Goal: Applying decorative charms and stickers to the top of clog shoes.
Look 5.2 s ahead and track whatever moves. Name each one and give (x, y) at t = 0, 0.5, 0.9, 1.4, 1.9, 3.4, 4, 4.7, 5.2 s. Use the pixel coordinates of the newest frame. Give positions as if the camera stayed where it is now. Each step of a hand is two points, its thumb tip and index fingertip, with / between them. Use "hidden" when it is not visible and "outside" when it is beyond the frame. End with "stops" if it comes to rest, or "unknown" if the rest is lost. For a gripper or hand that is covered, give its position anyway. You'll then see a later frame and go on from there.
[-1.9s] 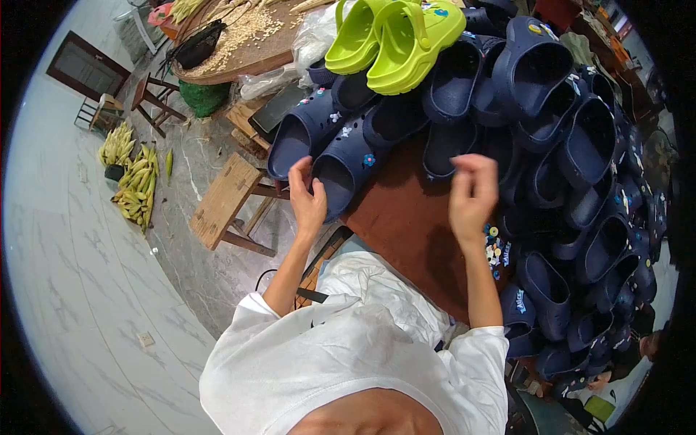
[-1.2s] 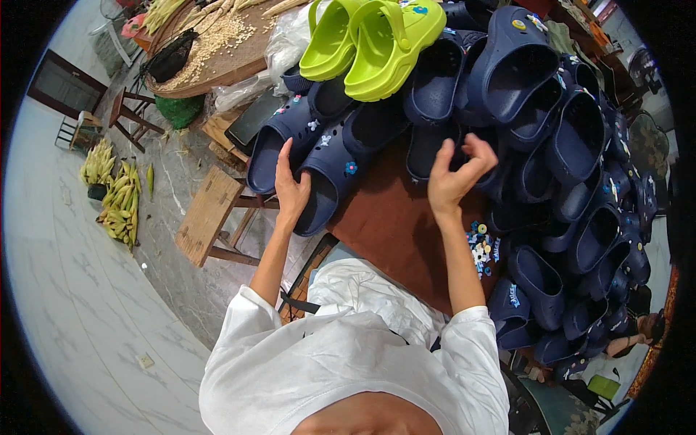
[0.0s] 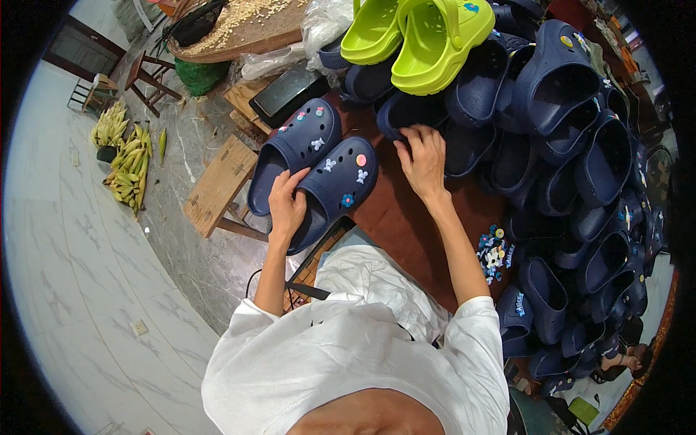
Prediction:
navy blue clog: (291, 156) (338, 198) (391, 215) (393, 213) (385, 213) (390, 194) stops
navy blue clog: (331, 192) (361, 248) (406, 266) (413, 265) (442, 267) (447, 246) stops
blue flower charm: (347, 200) (385, 264) (416, 284) (421, 283) hidden (461, 252) (482, 238) hidden hidden
white bunny charm: (361, 176) (404, 243) (438, 267) (459, 260) (481, 252) (474, 229) (469, 226) (476, 246) hidden
round pink charm: (361, 160) (409, 227) (428, 239) (450, 253) (484, 238) (474, 214) stops
pale gray cartoon charm: (329, 165) (379, 225) (422, 248) (426, 247) (461, 239) (453, 222) stops
white bear charm: (318, 144) (373, 197) (423, 221) (416, 219) (407, 215) (419, 186) stops
pink and teal charm: (283, 128) (342, 167) (401, 189) (395, 187) (385, 186) (388, 164) stops
pink and teal charm: (301, 115) (364, 160) (424, 186) (418, 183) (407, 181) (404, 153) stops
pink and teal charm: (320, 111) (385, 162) (441, 190) (436, 188) (427, 184) (423, 152) stops
left hand: (297, 191)/(304, 170) (338, 238)/(351, 219) (385, 258)/(400, 240) (382, 253)/(394, 235) (375, 238)/(386, 228) (453, 255)/(449, 256) (451, 257)/(451, 242) (447, 260)/(447, 259) (452, 259)/(455, 255)
right hand: (398, 144)/(403, 131) (426, 224)/(430, 213) (447, 245)/(460, 234) (396, 280)/(445, 257) (449, 269)/(455, 245) (459, 250)/(467, 246) (485, 245)/(492, 236) (471, 233)/(476, 237) (468, 212)/(485, 206)

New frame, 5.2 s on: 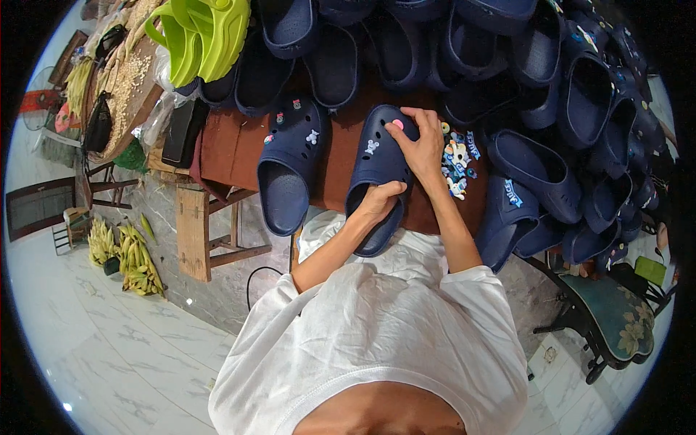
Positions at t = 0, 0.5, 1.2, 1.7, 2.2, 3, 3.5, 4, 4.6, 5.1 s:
round pink charm: (397, 125) (400, 126) (404, 128) hidden hidden hidden hidden hidden hidden (447, 158)
left hand: (402, 183)/(402, 178) (402, 188)/(403, 179) (381, 159)/(389, 149) (393, 138)/(402, 130) (391, 134)/(400, 126) (349, 168)/(368, 150) (357, 163)/(373, 145) (354, 183)/(379, 183) (299, 160)/(297, 156) (309, 161)/(306, 150)
right hand: (389, 127)/(405, 110) (396, 122)/(399, 118) (397, 123)/(406, 121) (394, 117)/(407, 121) (398, 135)/(412, 146) (366, 151)/(368, 133) (371, 141)/(378, 134) (445, 148)/(449, 146) (328, 148)/(326, 129) (319, 157)/(313, 140)

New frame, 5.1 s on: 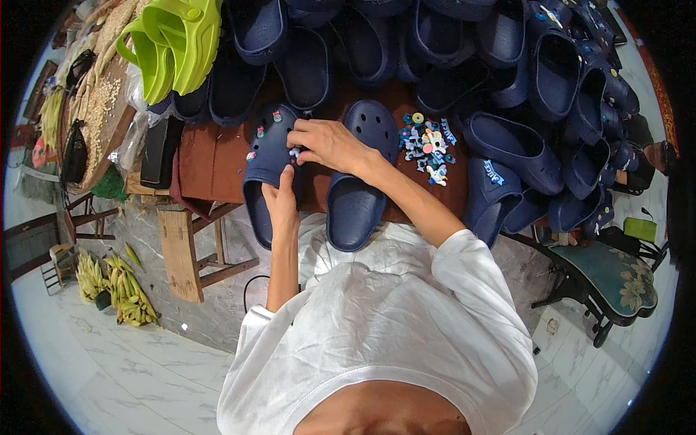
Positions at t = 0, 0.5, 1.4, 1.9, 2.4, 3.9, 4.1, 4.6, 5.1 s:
navy blue clog: (272, 172) (284, 175) (291, 171) (294, 169) (293, 175) stops
pink and teal charm: (251, 156) (263, 163) (270, 160) (272, 160) (264, 166) hidden hidden hidden hidden
pink and teal charm: (260, 132) (268, 139) (275, 135) stops
pink and teal charm: (276, 116) (283, 122) (290, 120) (292, 119) (291, 120) hidden hidden hidden hidden
left hand: (290, 166)/(285, 156) (304, 171)/(298, 159) (265, 172)/(277, 162) (272, 170)/(280, 163) (270, 174)/(276, 165) (274, 150)/(284, 133) (273, 148)/(283, 129) (274, 142)/(285, 123) (273, 136)/(284, 121)
right hand: (300, 161)/(292, 144) (311, 159)/(307, 152) (437, 127)/(433, 118) (293, 158)/(292, 148) (268, 165)/(267, 156) (272, 146)/(274, 134) (273, 145)/(274, 132) (276, 142)/(279, 133) (270, 149)/(277, 137)

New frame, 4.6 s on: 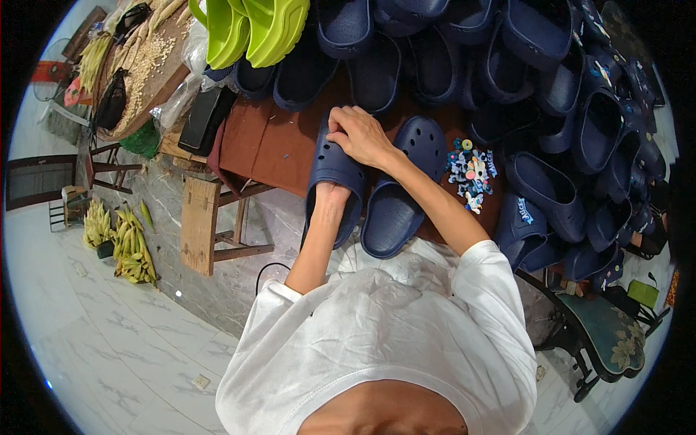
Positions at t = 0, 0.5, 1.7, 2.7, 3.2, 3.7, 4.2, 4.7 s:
navy blue clog: (335, 174) (334, 174) (340, 171) (341, 171) (339, 171) (352, 182) (374, 185) (402, 169)
navy blue clog: (405, 186) (405, 186) (405, 186) (405, 186) (405, 186) (412, 189) (452, 183) (551, 158)
pink and teal charm: hidden hidden (350, 121) (372, 124) (484, 160) hidden hidden hidden
left hand: (327, 135)/(341, 119) (326, 129)/(340, 117) (363, 140)/(360, 120) (374, 134)/(369, 124) (330, 166)/(342, 150) (348, 185)/(359, 170) (371, 202)/(376, 191) (402, 184)/(407, 169)
right hand: (330, 136)/(336, 127) (323, 141)/(332, 131) (349, 128)/(350, 116) (367, 127)/(370, 118) (483, 164)/(486, 157) (429, 205)/(442, 175) (465, 215)/(480, 190) (534, 196)/(562, 188)

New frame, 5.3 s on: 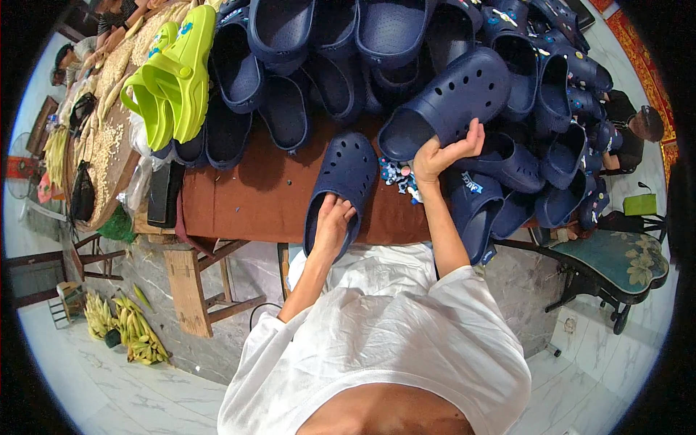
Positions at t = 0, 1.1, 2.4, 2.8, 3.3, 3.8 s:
navy blue clog: (447, 105) (443, 111) (499, 25) (503, 36) stops
left hand: (345, 204)/(343, 180) (348, 186)/(345, 193) (350, 198)/(348, 191) (355, 199)/(351, 191) (349, 202)/(348, 190) (337, 209)/(339, 190)
right hand: (441, 138)/(471, 120) (430, 141)/(458, 133) (506, 6)/(520, 5) (541, 46)/(550, 41) (382, 170)/(388, 148) (421, 174)/(419, 157)

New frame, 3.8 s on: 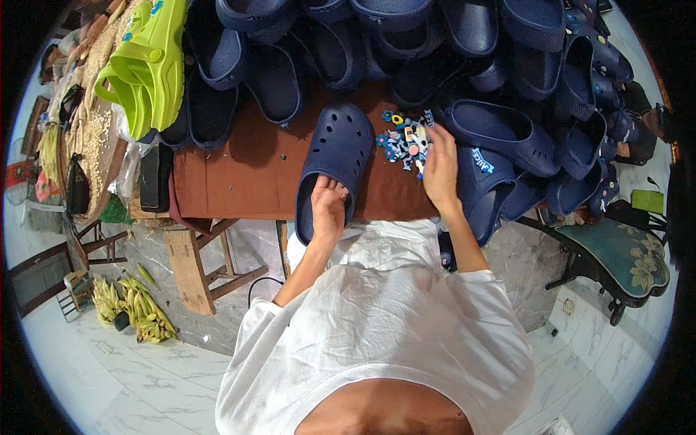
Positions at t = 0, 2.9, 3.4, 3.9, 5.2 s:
navy blue clog: (334, 169) hidden hidden (341, 175) (342, 182)
right hand: (429, 147)/(426, 128) (361, 132)/(366, 127) (363, 129)/(362, 119) (365, 132)/(364, 119) (393, 164)/(389, 156)

